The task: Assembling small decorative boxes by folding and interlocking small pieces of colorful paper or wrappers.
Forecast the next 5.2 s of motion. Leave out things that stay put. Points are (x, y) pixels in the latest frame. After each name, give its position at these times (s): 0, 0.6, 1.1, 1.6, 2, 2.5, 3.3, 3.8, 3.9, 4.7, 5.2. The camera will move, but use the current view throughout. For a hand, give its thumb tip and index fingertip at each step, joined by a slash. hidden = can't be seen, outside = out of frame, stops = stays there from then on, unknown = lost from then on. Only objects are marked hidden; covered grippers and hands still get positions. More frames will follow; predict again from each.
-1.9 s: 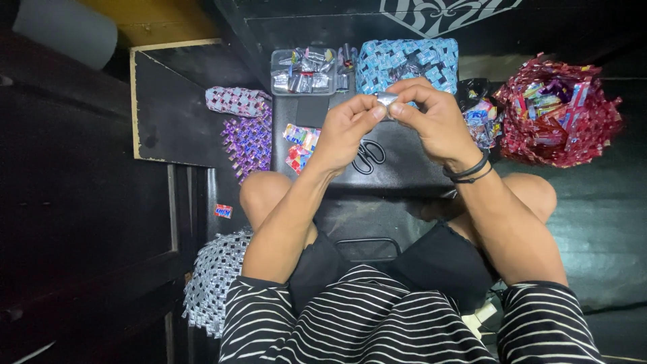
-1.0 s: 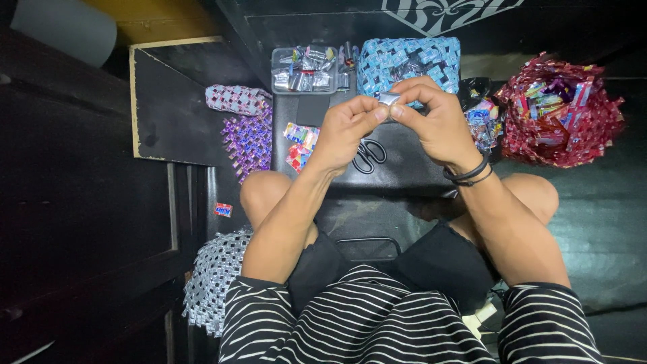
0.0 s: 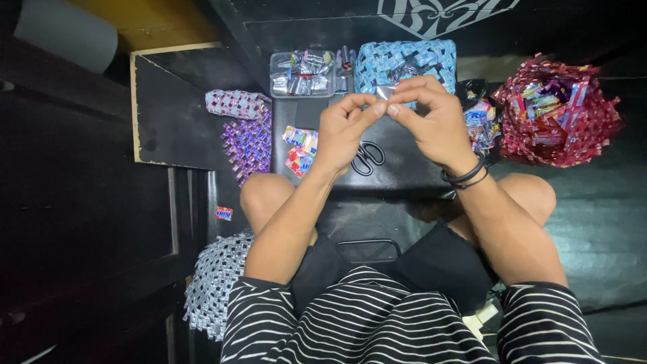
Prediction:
silver foil wrapper: (385, 93) (380, 103) (385, 107) (388, 103) (384, 99) (384, 103) (388, 131) (388, 103) stops
left hand: (384, 108)/(380, 104) (395, 116)/(367, 93) (379, 112)/(368, 87) (382, 113)/(371, 89) (377, 108)/(370, 91) (380, 114)/(382, 102) (379, 113)/(375, 135) (379, 109)/(380, 94) (382, 110)/(381, 88) (380, 110)/(375, 96) (382, 109)/(377, 97)
right hand: (389, 108)/(389, 102) (391, 112)/(385, 117) (396, 106)/(390, 113) (397, 105)/(392, 113) (392, 107)/(389, 114) (393, 113)/(389, 119) (405, 129)/(405, 137) (399, 106)/(399, 97) (400, 103)/(400, 93) (394, 109)/(395, 95) (396, 107)/(399, 78)

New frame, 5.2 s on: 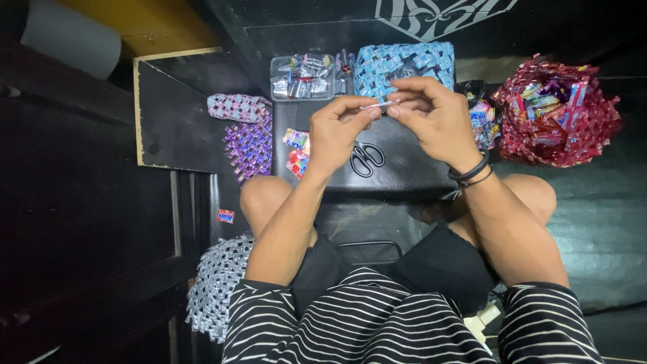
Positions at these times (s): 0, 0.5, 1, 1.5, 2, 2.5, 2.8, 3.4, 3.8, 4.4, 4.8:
left hand: (379, 111)/(374, 100) (376, 109)/(374, 99) (376, 108)/(374, 101) (380, 116)/(376, 96) (375, 109)/(376, 99) (379, 114)/(377, 100) (379, 112)/(377, 103) (379, 113)/(379, 105) (382, 116)/(381, 111) (372, 109)/(371, 102) (375, 111)/(375, 107)
right hand: (392, 109)/(395, 81) (395, 103)/(390, 90) (384, 112)/(385, 99) (392, 106)/(387, 102) (389, 113)/(389, 98) (391, 110)/(388, 101) (389, 110)/(391, 94) (390, 110)/(387, 105) (392, 109)/(389, 110) (396, 103)/(396, 95) (398, 107)/(386, 105)

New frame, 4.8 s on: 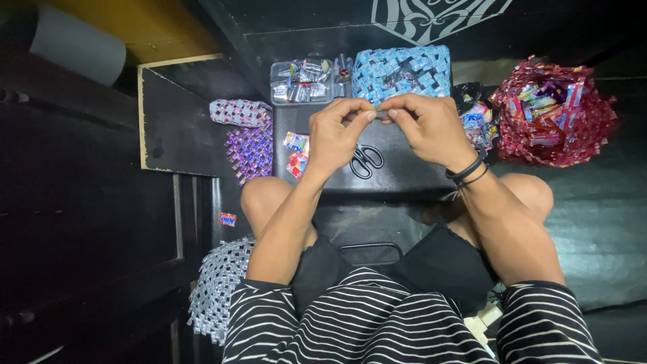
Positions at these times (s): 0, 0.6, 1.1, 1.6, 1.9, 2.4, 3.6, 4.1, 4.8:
silver foil wrapper: (379, 113) (373, 112) (378, 112) (380, 99) (412, 71) hidden hidden hidden hidden
black rectangular card: (305, 117) (305, 117) (305, 117) (305, 117) (305, 117) (305, 117) (307, 127) (304, 133) (343, 114)
pile of colorful wrapper pieces: (296, 155) (296, 155) (296, 155) (296, 155) (296, 155) (296, 155) (316, 159) (323, 170) (325, 169)
left hand: (372, 114)/(373, 109) (375, 118)/(374, 115) (366, 115)/(364, 113) (366, 110)/(365, 115) (327, 98)/(328, 105) (291, 92)/(294, 98) (338, 196)/(336, 177) (323, 189)/(313, 164) (333, 190)/(306, 150)
right hand: (395, 109)/(383, 107) (387, 113)/(385, 107) (393, 111)/(393, 107) (398, 101)/(402, 94) (422, 68)/(422, 62) (432, 57)/(427, 58) (322, 137)/(324, 119) (320, 150)/(317, 125) (352, 122)/(355, 110)

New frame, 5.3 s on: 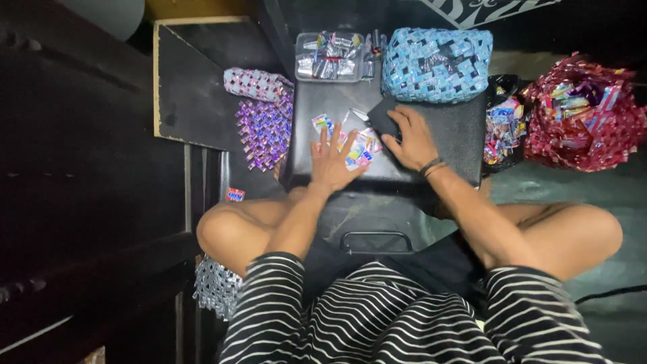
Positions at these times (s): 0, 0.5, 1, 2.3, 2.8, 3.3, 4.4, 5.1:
black rectangular card: (384, 117) (387, 129) (330, 103) (322, 96) (305, 96) (312, 94) (410, 83) (357, 72)
black-and-white handled scissors: (361, 116) (361, 116) (361, 116) (447, 151) (455, 161) stops
pile of colorful wrapper pieces: (344, 145) (329, 138) (333, 136) (345, 147) stops
thin silver wrapper scrap: (346, 117) (346, 117) (346, 117) (346, 117) (346, 117) (422, 108) hidden hidden
left hand: (366, 169)/(354, 131) (351, 152)/(349, 136) (355, 151)/(338, 129) (321, 104)/(305, 101) (306, 103)/(294, 106) (310, 102)/(298, 104) (390, 90)/(386, 98) (344, 76)/(330, 82)
right hand: (383, 136)/(390, 111) (381, 147)/(390, 125) (333, 121)/(336, 94) (445, 152)/(447, 145) (355, 139)/(339, 119) (420, 128)/(418, 109) (408, 119)/(413, 101) (426, 130)/(428, 109)

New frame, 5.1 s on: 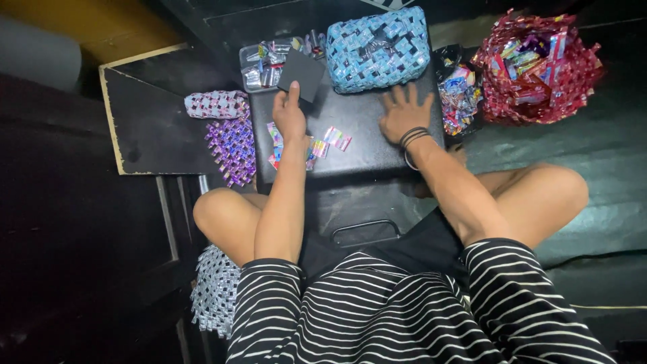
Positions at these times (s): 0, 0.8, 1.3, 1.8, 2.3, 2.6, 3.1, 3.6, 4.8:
black rectangular card: (301, 76) (283, 75) (275, 86) (329, 97) (359, 108) (386, 109) (404, 107) (401, 106) (388, 117)
pile of colorful wrapper pieces: (292, 148) (292, 148) (292, 148) (292, 148) (292, 148) (292, 148) (292, 148) (292, 148) (300, 134)
left hand: (296, 81)/(287, 89) (281, 94)/(284, 99) (272, 96)/(273, 105) (318, 104)/(312, 106) (342, 114)/(334, 109) (348, 120)/(345, 115) (348, 122)/(343, 117) (334, 119)/(335, 125) (326, 151)/(303, 124)
right hand: (387, 118)/(387, 98) (439, 88)/(436, 74) (361, 130)/(361, 128) (474, 93)/(479, 96) (400, 88)/(403, 83) (378, 106)/(385, 85) (400, 98)/(413, 81) (403, 110)/(414, 92) (337, 143)/(341, 124)

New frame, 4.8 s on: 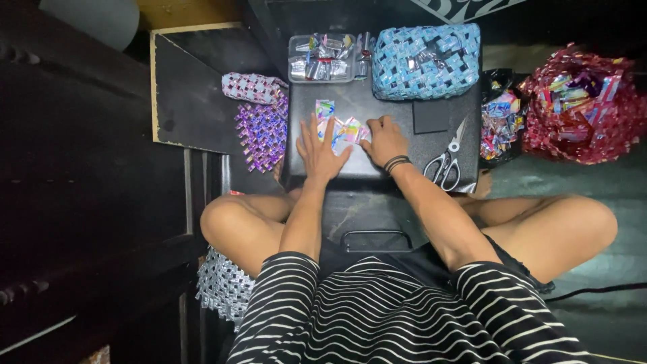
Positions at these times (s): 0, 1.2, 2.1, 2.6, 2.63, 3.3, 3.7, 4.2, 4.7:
pile of colorful wrapper pieces: (333, 128) (315, 123) stops
pink and green wrapper piece: (363, 133) (414, 108) (415, 99) (416, 88) (417, 88) (421, 79) (421, 78) (421, 81) (426, 80)
left hand: (351, 149)/(333, 119) (400, 103)/(391, 118) (399, 96)/(393, 90) (392, 87)/(391, 82) (392, 86)/(392, 83) (392, 89)/(393, 96) (392, 89)/(392, 96) (388, 90)/(392, 95) (388, 87)/(389, 88)
right hand: (363, 142)/(370, 124) (417, 111)/(419, 87) (413, 94)/(416, 100) (407, 102)/(408, 88) (409, 101)/(410, 90) (432, 78)/(431, 80) (436, 77)/(434, 82) (429, 83)/(430, 86) (431, 82)/(432, 86)

